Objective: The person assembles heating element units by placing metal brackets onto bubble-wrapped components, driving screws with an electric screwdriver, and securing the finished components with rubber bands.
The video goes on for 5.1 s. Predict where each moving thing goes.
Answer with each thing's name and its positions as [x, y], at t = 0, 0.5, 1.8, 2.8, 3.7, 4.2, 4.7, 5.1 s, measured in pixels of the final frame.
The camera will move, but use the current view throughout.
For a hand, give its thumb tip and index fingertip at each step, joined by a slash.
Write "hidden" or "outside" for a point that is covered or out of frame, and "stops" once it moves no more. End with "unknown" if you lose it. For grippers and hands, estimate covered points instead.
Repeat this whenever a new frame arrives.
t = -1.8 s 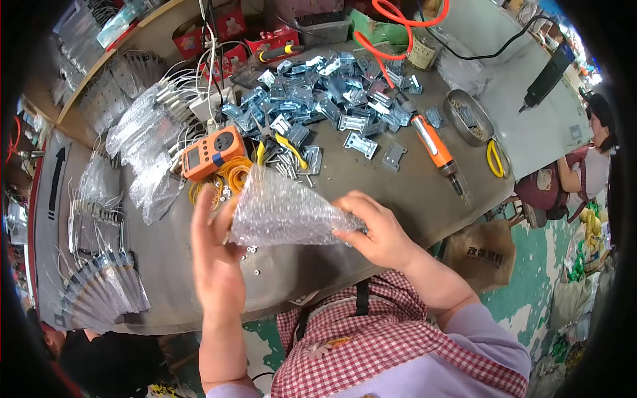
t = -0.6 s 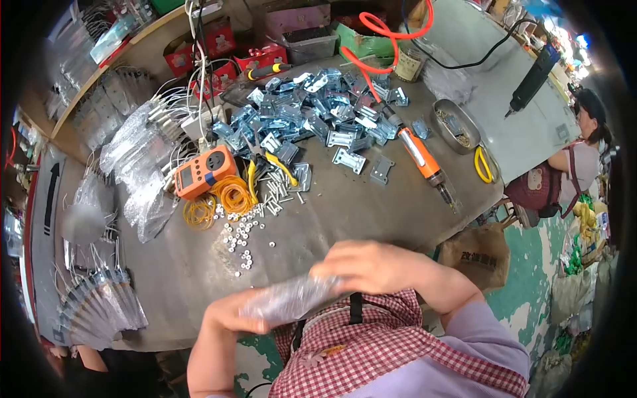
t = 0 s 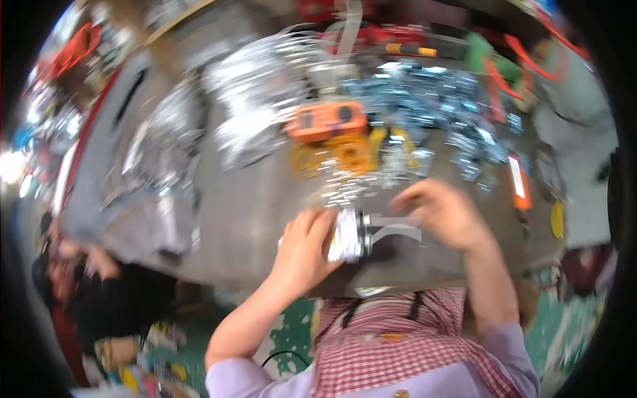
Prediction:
bubble-wrapped heating element: [333, 237] [159, 217] hidden hidden hidden hidden hidden hidden
bubble-wrapped heating element: hidden hidden [393, 264] [362, 263] [375, 263] [389, 268] [444, 213] [474, 241]
metal bracket: [466, 167] [464, 171] [452, 206] [350, 228] [361, 222] [374, 226] [430, 184] hidden
metal bracket: [421, 162] [421, 162] [421, 162] [421, 162] [421, 162] [421, 162] [421, 162] [419, 193]
left hand: [339, 255]/[332, 213] [167, 200]/[146, 208] [399, 278]/[404, 243] [347, 232]/[369, 237] [361, 229]/[376, 227] [375, 239]/[379, 223] [456, 223]/[435, 183] [414, 206]/[416, 193]
right hand: [409, 217]/[404, 199] [470, 181]/[467, 167] [418, 264]/[417, 255] [392, 183]/[390, 178] [401, 198]/[415, 193] [391, 243]/[389, 232] [434, 242]/[456, 194] [480, 238]/[471, 206]

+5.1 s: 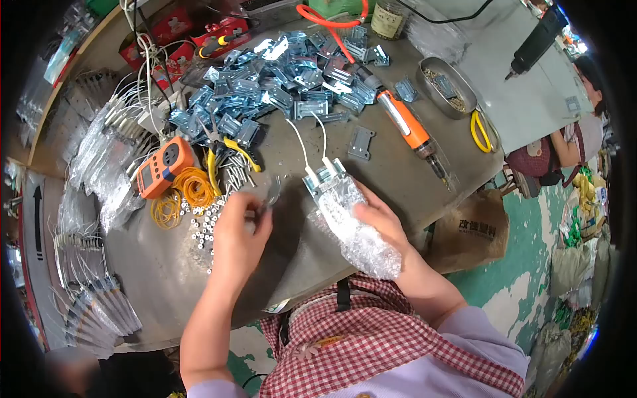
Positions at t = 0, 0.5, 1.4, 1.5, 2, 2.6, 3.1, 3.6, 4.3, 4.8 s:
bubble-wrapped heating element: [351, 221] [311, 277] [292, 304] [291, 305] [289, 304] [288, 300] stops
orange electric screwdriver: [403, 119] [403, 119] [403, 119] [400, 119] [405, 143] [387, 216] [383, 216] [373, 221] stops
metal bracket: [273, 193] [277, 239] [279, 260] [279, 260] [279, 262] [274, 265] stops
left hand: [264, 215]/[259, 200] [259, 246]/[256, 232] [287, 276]/[275, 284] [287, 276]/[275, 283] [287, 277]/[273, 285] [284, 282]/[273, 284] [283, 281]/[273, 282] [239, 260]/[239, 265] [253, 282]/[252, 278] [266, 285]/[264, 280]
right hand: [358, 214]/[338, 179] [319, 278]/[293, 233] [396, 162]/[404, 132] [413, 148]/[418, 119] [403, 171]/[399, 156] [391, 213]/[375, 191] [384, 212]/[370, 193] [372, 218]/[360, 200] [373, 221]/[360, 199] [378, 220]/[365, 202]

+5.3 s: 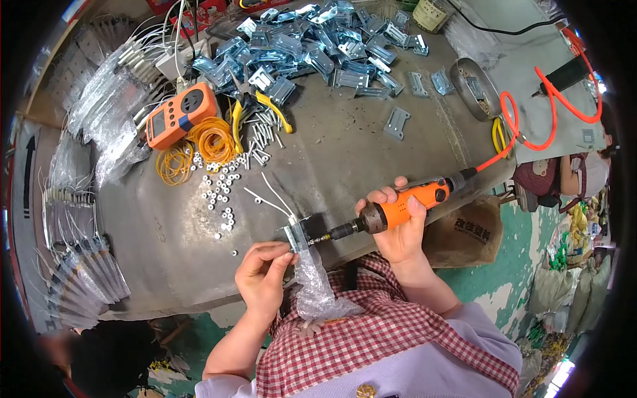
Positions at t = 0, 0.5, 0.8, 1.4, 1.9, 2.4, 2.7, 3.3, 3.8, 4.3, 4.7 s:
bubble-wrapped heating element: [310, 273] [310, 272] [311, 272] [306, 276] [302, 274] [301, 273] [302, 273] [294, 221] [296, 214] stops
orange electric screwdriver: [412, 205] [410, 203] [408, 200] [416, 204] [416, 196] [408, 205] [409, 206] [425, 204] [420, 206] stops
metal bracket: [296, 237] [297, 239] [297, 238] [292, 236] [288, 237] [288, 235] [288, 236] [305, 262] [314, 255] stops
left hand: [286, 254]/[287, 251] [308, 262]/[292, 253] [309, 264]/[295, 246] [305, 266]/[284, 252] [298, 271]/[274, 265] [296, 267]/[278, 257] [297, 267]/[280, 257] [291, 251]/[286, 239] [237, 173]/[240, 162] [290, 258]/[287, 249] [297, 256]/[295, 249]
right hand: [415, 200]/[402, 182] [416, 198]/[398, 178] [414, 199]/[398, 179] [421, 204]/[404, 175] [413, 189]/[403, 172] [399, 203]/[392, 180] [405, 203]/[396, 181] [445, 207]/[423, 176] [428, 204]/[411, 182] [425, 204]/[409, 183] unknown

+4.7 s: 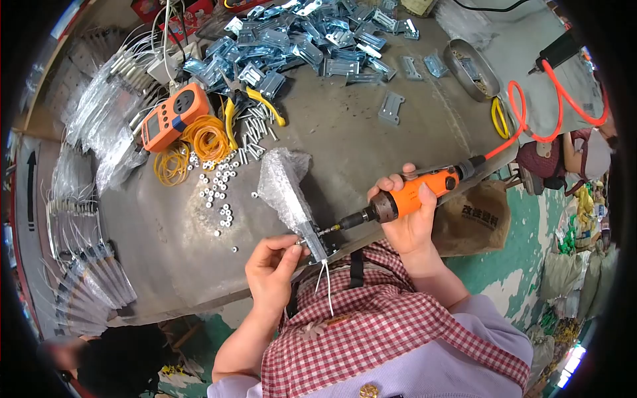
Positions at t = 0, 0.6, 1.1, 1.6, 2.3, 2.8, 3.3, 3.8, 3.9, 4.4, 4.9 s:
bubble-wrapped heating element: [293, 206] [293, 206] [295, 202] [295, 203] [294, 199] [289, 200] [273, 178] [348, 162] [323, 185] [321, 192] [256, 236]
orange electric screwdriver: [420, 191] [420, 192] [420, 190] [420, 192] [411, 190] [450, 96] [442, 98] stops
metal bracket: [315, 247] [315, 247] [314, 246] [312, 245] [302, 247] [295, 246] [310, 255] hidden hidden hidden [317, 242]
yellow rubber band: hidden hidden hidden hidden hidden hidden hidden hidden hidden [171, 181] [223, 203]
left hand: [296, 249]/[294, 241] [296, 247]/[295, 242] [304, 246]/[295, 238] [320, 254]/[295, 246] [316, 246]/[293, 248] [273, 219]/[261, 200] [241, 245]/[216, 179] [261, 214]/[254, 195] [202, 194]/[199, 192] [174, 191]/[170, 190] [242, 228]/[247, 203]

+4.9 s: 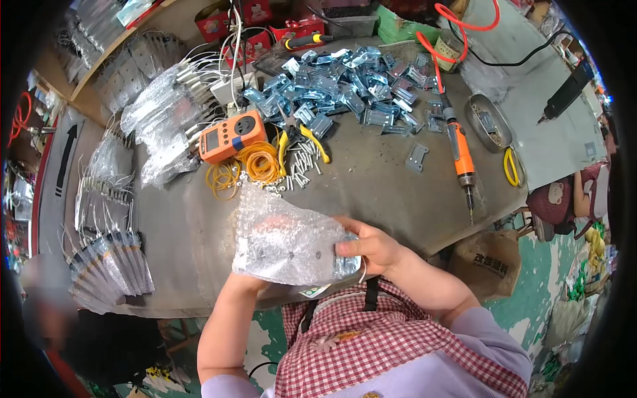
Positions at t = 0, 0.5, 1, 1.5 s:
bubble-wrapped heating element: [296, 249] [331, 179] [348, 286] [207, 221]
metal bracket: [347, 259] [370, 230] hidden hidden
yellow rubber band: [273, 217] [356, 254] hidden hidden
left hand: [287, 238]/[293, 219] [338, 320]/[356, 315] [326, 296]/[345, 262] [213, 247]/[184, 226]
right hand: [340, 245]/[314, 226] [369, 211]/[357, 189] [372, 279]/[359, 265] [378, 141]/[375, 118]

